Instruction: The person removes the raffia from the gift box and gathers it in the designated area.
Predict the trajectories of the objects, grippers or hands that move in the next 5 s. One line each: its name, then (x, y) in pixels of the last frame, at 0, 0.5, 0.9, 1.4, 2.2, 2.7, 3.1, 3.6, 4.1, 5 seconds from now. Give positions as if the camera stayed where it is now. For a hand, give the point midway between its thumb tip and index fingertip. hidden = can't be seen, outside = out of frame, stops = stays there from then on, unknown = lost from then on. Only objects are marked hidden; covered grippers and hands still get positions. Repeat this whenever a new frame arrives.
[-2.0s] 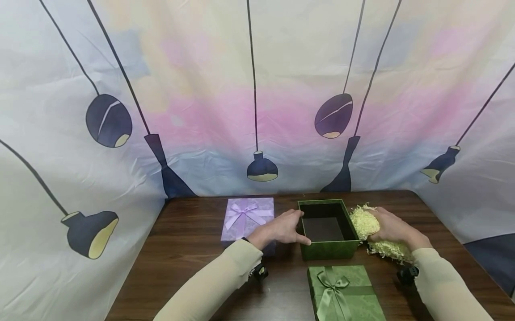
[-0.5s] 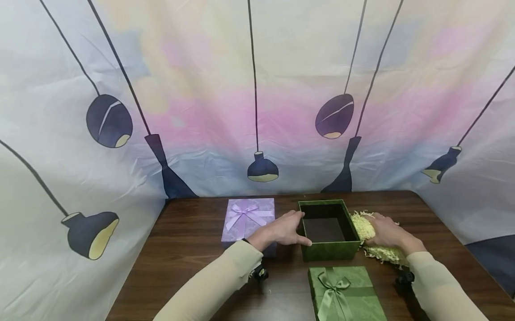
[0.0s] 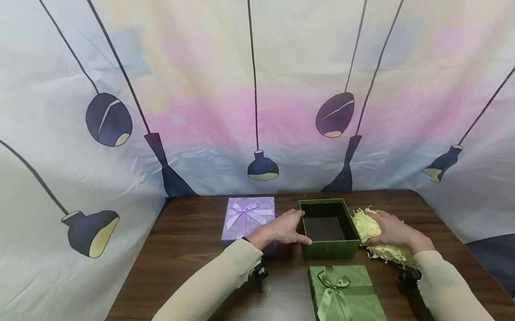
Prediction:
right hand: (359, 229) (360, 226) (360, 222) (361, 218) (357, 208) (342, 207) (333, 207) (323, 209) (314, 209) (297, 213)

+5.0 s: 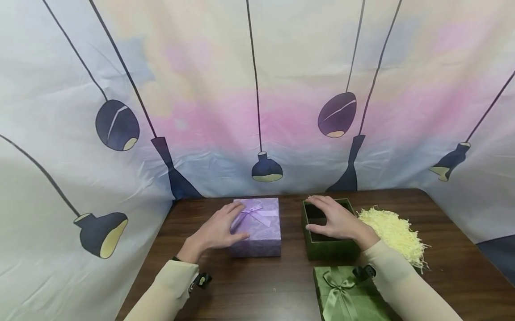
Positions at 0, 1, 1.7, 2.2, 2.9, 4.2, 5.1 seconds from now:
left hand: (240, 221) (235, 222) (230, 225) (228, 227) (227, 227) (228, 226) (226, 223)
right hand: (300, 214) (284, 217) (277, 220) (273, 224) (272, 226) (272, 224) (274, 218)

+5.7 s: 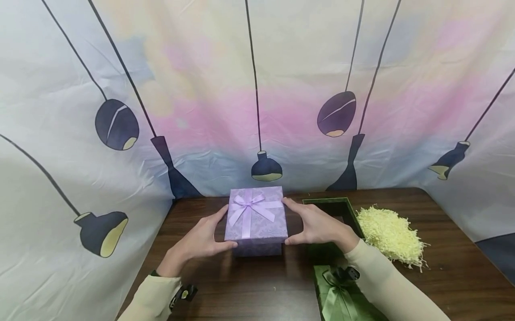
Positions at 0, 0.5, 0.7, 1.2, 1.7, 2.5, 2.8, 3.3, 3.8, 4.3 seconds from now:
purple gift box lid with bow: (257, 214) (256, 219) (257, 222) (260, 229) (261, 239) (258, 248) (257, 251) (257, 263) (255, 272) (256, 277)
left hand: (226, 224) (225, 230) (227, 234) (229, 241) (228, 252) (226, 262) (225, 266) (225, 278) (224, 285) (228, 292)
right hand: (277, 219) (278, 227) (280, 230) (283, 239) (285, 249) (282, 257) (281, 261) (281, 274) (279, 280) (279, 286)

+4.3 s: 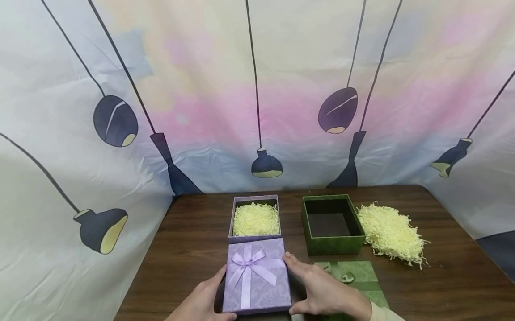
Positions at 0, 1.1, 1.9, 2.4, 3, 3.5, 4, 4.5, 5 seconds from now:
purple gift box lid with bow: (256, 274) (257, 284) stops
left hand: (228, 288) (227, 299) stops
right hand: (279, 283) (278, 293) (278, 293) (277, 294) (277, 295) (278, 296) (277, 287) (280, 266) (278, 240)

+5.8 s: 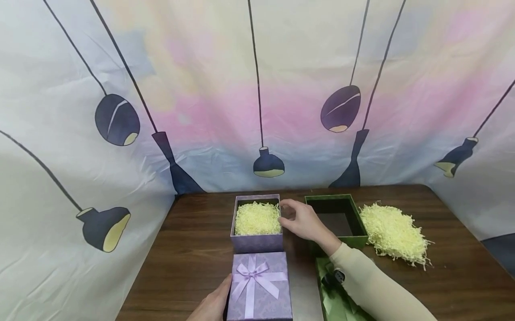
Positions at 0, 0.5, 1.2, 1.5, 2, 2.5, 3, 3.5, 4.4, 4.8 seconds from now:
left hand: (231, 300) (230, 299) (230, 299) (230, 299) (230, 300) (231, 299) (231, 300) (228, 299) (239, 241) (249, 221)

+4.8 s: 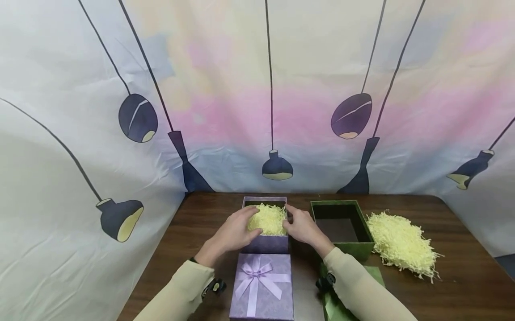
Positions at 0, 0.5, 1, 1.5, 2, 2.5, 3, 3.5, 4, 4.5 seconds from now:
yellow raffia bunch: (267, 219) (267, 219) (275, 219) (275, 220) (275, 221) (276, 222) (276, 223) stops
left hand: (255, 221) (263, 217) (264, 216) (265, 221) (266, 222) (267, 224) (266, 226) (266, 231) stops

